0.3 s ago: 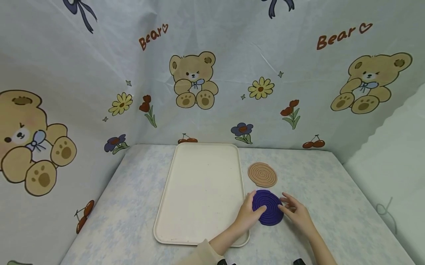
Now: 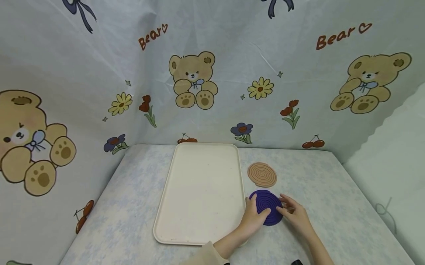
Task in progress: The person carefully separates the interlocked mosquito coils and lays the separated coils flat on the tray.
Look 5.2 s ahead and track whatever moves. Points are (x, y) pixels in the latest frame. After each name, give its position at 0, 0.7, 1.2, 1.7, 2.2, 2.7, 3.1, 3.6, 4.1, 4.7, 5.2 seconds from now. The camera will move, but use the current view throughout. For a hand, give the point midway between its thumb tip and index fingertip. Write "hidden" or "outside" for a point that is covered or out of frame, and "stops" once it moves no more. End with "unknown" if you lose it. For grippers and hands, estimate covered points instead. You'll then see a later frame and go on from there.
purple mosquito coil: (266, 207) (269, 207) (263, 200) (236, 178) (214, 167) (219, 163) (216, 173) (224, 165) (217, 162) (222, 160) (222, 158)
purple mosquito coil: (267, 207) (271, 207) (264, 200) (237, 179) (216, 167) (221, 163) (217, 173) (225, 165) (218, 161) (224, 160) (224, 158)
left hand: (266, 201) (261, 200) (251, 191) (224, 169) (202, 161) (206, 161) (206, 161) (222, 171) (220, 168) (222, 167) (225, 170)
right hand: (282, 201) (286, 201) (281, 193) (254, 173) (234, 163) (239, 162) (235, 164) (239, 161) (229, 163) (225, 167) (225, 166)

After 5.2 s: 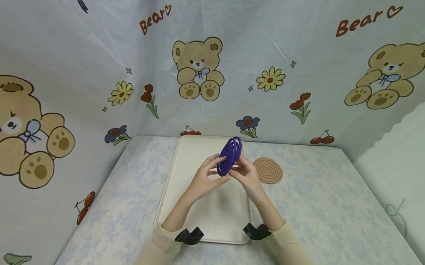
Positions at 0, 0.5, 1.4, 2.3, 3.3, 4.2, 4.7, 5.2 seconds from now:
purple mosquito coil: (228, 156) (227, 157) (220, 158) (214, 160) (214, 170) (214, 171) (212, 178) (210, 184)
purple mosquito coil: (231, 156) (233, 155) (232, 151) (232, 152) (235, 170) (236, 172) (240, 179) (242, 184)
left hand: (230, 168) (230, 169) (225, 168) (208, 155) (208, 158) (208, 157) (210, 164) (210, 167)
right hand: (230, 163) (229, 165) (238, 161) (247, 156) (244, 158) (245, 160) (244, 163) (242, 165)

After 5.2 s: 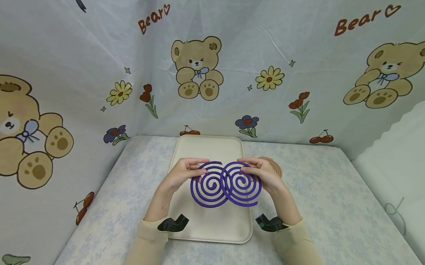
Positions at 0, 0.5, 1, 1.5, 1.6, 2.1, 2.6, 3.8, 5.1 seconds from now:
purple mosquito coil: (210, 184) (207, 167) (207, 164) (204, 158) (204, 158) (193, 157) (191, 161) stops
purple mosquito coil: (242, 183) (239, 168) (239, 164) (240, 159) (240, 160) (240, 159) (240, 160) (228, 160) (222, 163)
left hand: (210, 166) (200, 155) (198, 153) (194, 151) (193, 151) (184, 154) (182, 158) (184, 159) (214, 164)
right hand: (242, 165) (250, 157) (252, 155) (256, 153) (256, 153) (256, 154) (256, 153) (241, 155) (258, 157)

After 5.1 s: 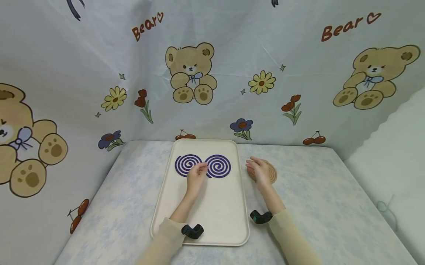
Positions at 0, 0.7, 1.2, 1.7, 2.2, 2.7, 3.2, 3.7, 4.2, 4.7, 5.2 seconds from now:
tan mosquito coil: (266, 172) (266, 172) (261, 172) (261, 173) (260, 167) (240, 168) (229, 165) (220, 168) (221, 165) (224, 164) (221, 164)
tan mosquito coil: (266, 172) (266, 172) (262, 172) (262, 173) (261, 167) (241, 168) (230, 165) (221, 168) (222, 165) (228, 162) (227, 162)
left hand: (210, 166) (250, 165) (259, 165) (259, 166) (250, 166) (229, 158) (218, 159) (213, 168) (221, 171) (225, 171) (227, 174)
right hand: (253, 159) (279, 165) (278, 168) (279, 168) (278, 163) (258, 162) (242, 162) (231, 167) (230, 165) (227, 168) (225, 168)

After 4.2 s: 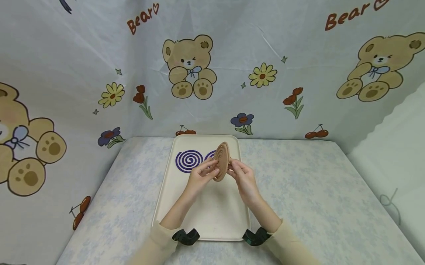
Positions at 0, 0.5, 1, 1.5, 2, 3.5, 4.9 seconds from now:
tan mosquito coil: (220, 162) (224, 161) (221, 161) (220, 161) (216, 157) (212, 174) (210, 180)
tan mosquito coil: (222, 162) (228, 159) (227, 158) (225, 160) (229, 157) (230, 176) (240, 178)
left hand: (221, 167) (226, 168) (227, 170) (223, 172) (222, 169) (208, 165) (207, 164)
right hand: (230, 161) (228, 164) (226, 165) (222, 169) (228, 164) (240, 164) (243, 162)

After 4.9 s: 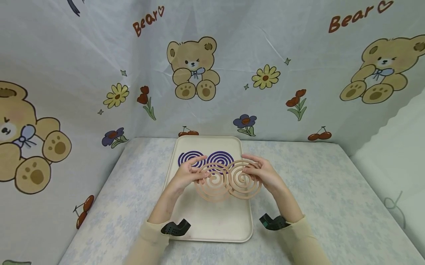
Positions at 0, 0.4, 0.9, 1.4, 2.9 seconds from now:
tan mosquito coil: (212, 181) (210, 174) (208, 167) (207, 177) (190, 197)
tan mosquito coil: (243, 179) (243, 174) (241, 169) (242, 168) (228, 188)
left hand: (210, 165) (206, 161) (201, 158) (201, 166) (186, 171)
right hand: (245, 163) (247, 161) (249, 158) (250, 158) (234, 178)

